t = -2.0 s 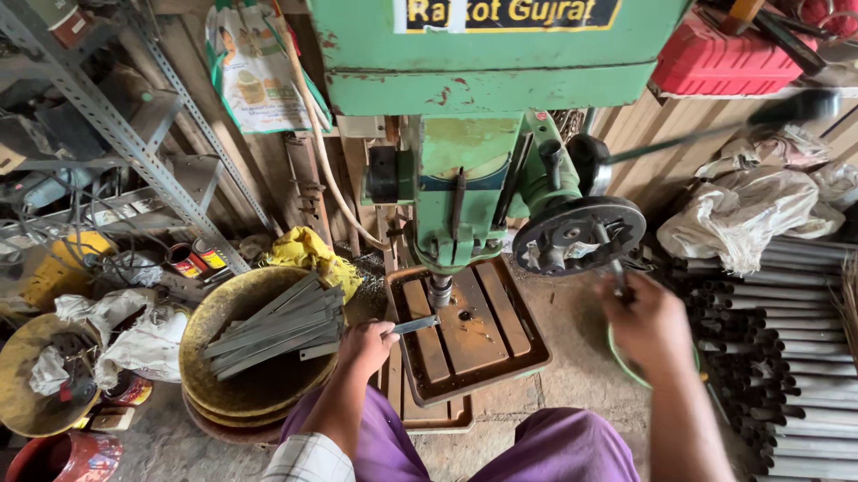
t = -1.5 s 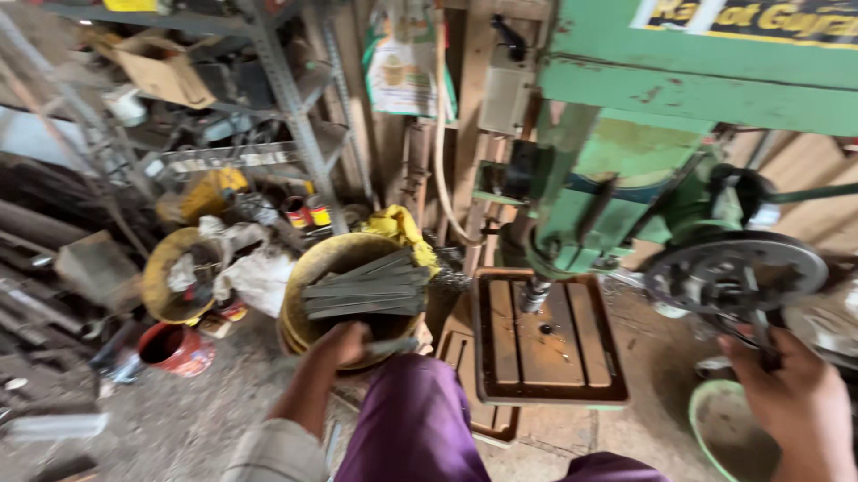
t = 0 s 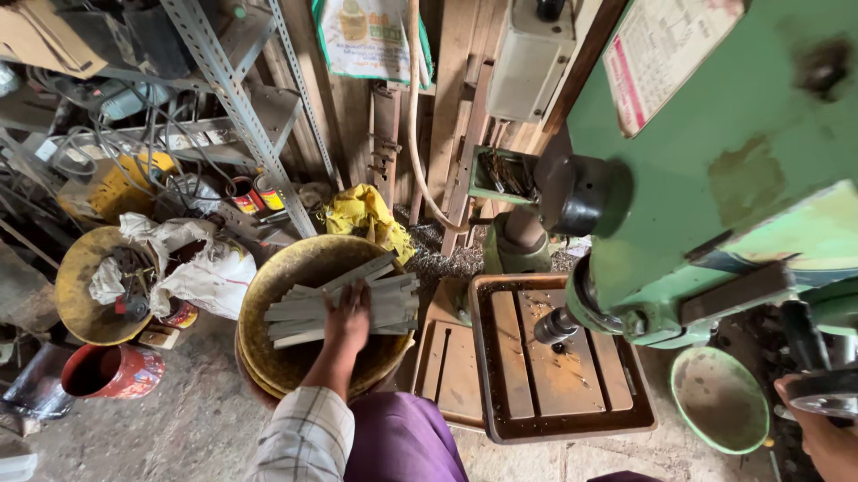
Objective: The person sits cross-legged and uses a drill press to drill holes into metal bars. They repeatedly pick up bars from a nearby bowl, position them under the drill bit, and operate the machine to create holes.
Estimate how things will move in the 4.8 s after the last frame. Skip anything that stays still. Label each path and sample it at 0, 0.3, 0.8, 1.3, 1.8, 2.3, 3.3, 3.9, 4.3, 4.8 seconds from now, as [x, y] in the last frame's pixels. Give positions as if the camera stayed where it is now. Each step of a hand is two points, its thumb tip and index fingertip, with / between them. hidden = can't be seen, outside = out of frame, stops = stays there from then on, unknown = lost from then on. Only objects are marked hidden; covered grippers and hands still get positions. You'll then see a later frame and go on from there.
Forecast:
flat grey metal bar: hidden hidden [359, 322] [362, 325] [403, 321] [467, 345] [468, 319] [455, 299] [489, 336] [484, 331]
drill press feed lever with black knobs: hidden hidden outside outside [838, 229] [827, 222] [846, 226] [830, 213] [838, 213] [822, 213]
left hand: [358, 312]/[364, 284] [365, 328]/[367, 306] [370, 338]/[376, 317] [374, 359]/[383, 324] [419, 323]/[425, 323] [455, 371]/[443, 353] [455, 328]/[455, 320] [444, 311]/[446, 312] [485, 341]/[484, 327] [475, 335]/[478, 326]
right hand: [777, 385]/[788, 412] [780, 378]/[794, 410] [788, 385]/[799, 417] [785, 385]/[790, 412] [767, 372]/[776, 376] [770, 366]/[772, 365] [820, 391]/[842, 367] [798, 382]/[804, 368] [789, 376]/[804, 359] [776, 374]/[792, 358]

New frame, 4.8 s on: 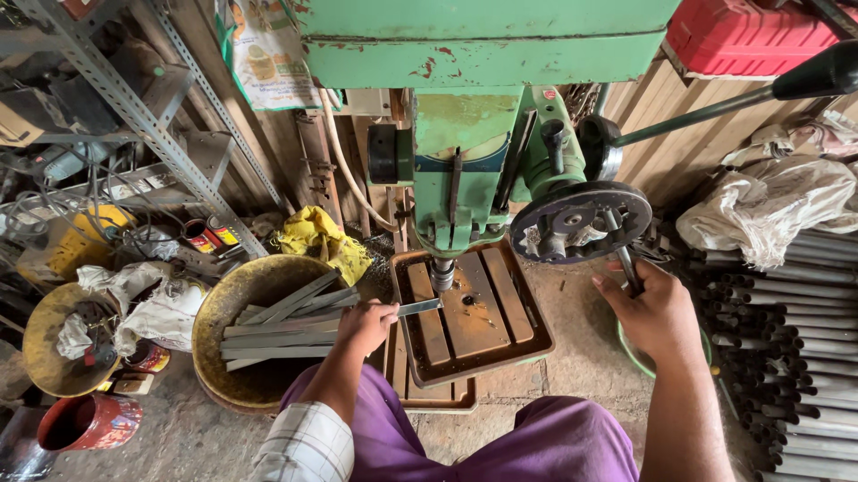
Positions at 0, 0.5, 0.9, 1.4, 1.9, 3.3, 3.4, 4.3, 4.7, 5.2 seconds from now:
flat grey metal bar: [402, 311] [403, 310] [402, 311] [403, 310] [403, 310] [404, 308] [404, 309] [411, 327] [375, 297] [324, 275]
left hand: [394, 316]/[397, 307] [396, 315]/[398, 309] [394, 315]/[397, 308] [395, 315]/[398, 307] [395, 315]/[397, 306] [397, 313]/[398, 307] [397, 313]/[398, 307] [399, 335]/[403, 327] [379, 298]/[386, 289] [341, 279]/[331, 274]
right hand: [598, 283]/[616, 269] [599, 281]/[615, 274] [597, 280]/[613, 274] [594, 270]/[601, 273] [598, 262]/[605, 273] [598, 258]/[605, 264] [598, 257]/[605, 263] [624, 276]/[641, 275] [613, 275]/[630, 265] [611, 276]/[629, 265]

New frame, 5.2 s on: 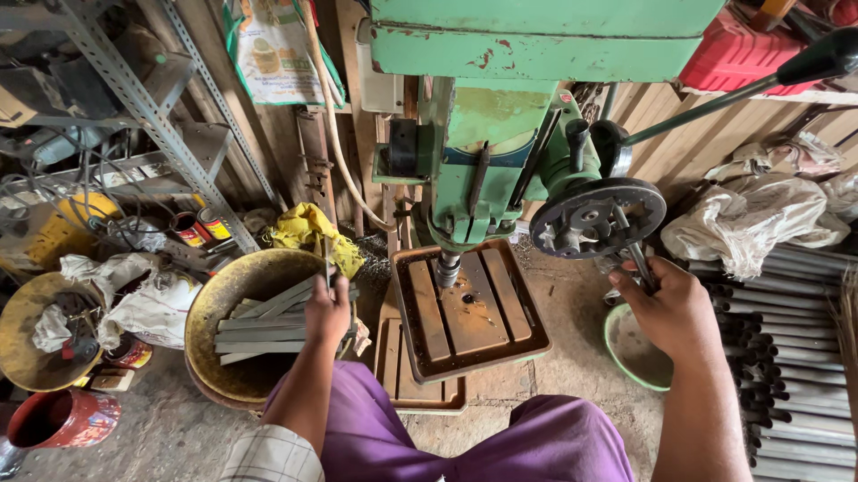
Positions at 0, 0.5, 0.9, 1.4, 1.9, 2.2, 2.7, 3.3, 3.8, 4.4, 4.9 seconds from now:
flat grey metal bar: [326, 272] [402, 315] stops
left hand: [343, 276]/[332, 271] [383, 325]/[394, 310] [389, 316]/[393, 306] [390, 317]/[393, 307] [388, 317]/[391, 308] [388, 319]/[391, 310] [396, 317]/[404, 305] stops
right hand: [614, 279]/[631, 269] [618, 283]/[633, 273] [611, 287]/[626, 279] [597, 281]/[605, 280] [595, 279]/[602, 278] [589, 273]/[595, 276] [593, 279]/[596, 276] [593, 281]/[600, 282] [596, 269]/[604, 284] [601, 266]/[605, 271] [597, 264]/[600, 262]

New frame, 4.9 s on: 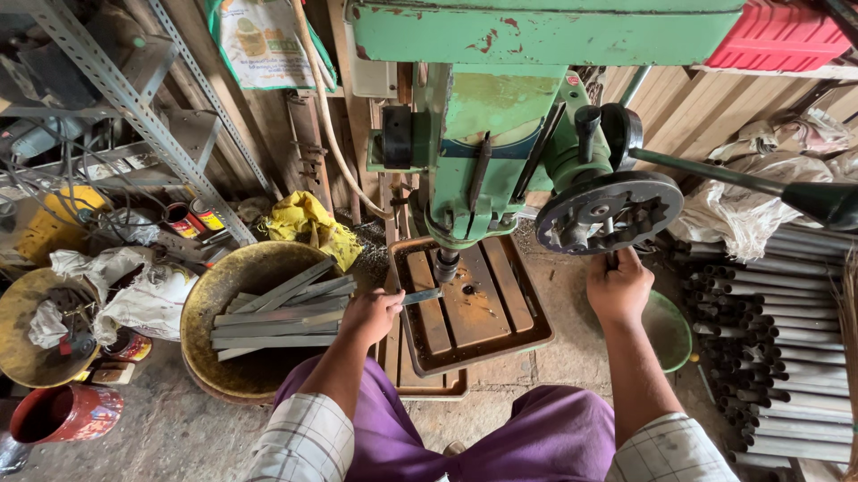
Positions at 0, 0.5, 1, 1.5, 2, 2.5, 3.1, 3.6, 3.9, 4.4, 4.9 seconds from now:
flat grey metal bar: hidden hidden hidden [290, 329] [285, 332] [365, 303] [407, 298] stops
drill press feed lever with black knobs: [623, 142] [626, 146] [609, 137] [656, 118] [665, 133] [627, 134] [630, 139] stops
left hand: [398, 305]/[403, 295] [396, 304]/[403, 294] [389, 317]/[392, 305] [231, 412]/[235, 404] [291, 333]/[294, 324] [381, 304]/[390, 290] [410, 303]/[408, 295] [407, 300]/[407, 299] [407, 302]/[407, 296] stops
right hand: [602, 249]/[605, 247] [590, 245]/[596, 252] [633, 269]/[642, 242] [660, 245]/[659, 257] [665, 259]/[657, 248] [641, 258]/[635, 259] [631, 258]/[627, 259] [621, 257]/[621, 262] [617, 256]/[625, 254] [603, 245]/[612, 255] [602, 240]/[609, 238]

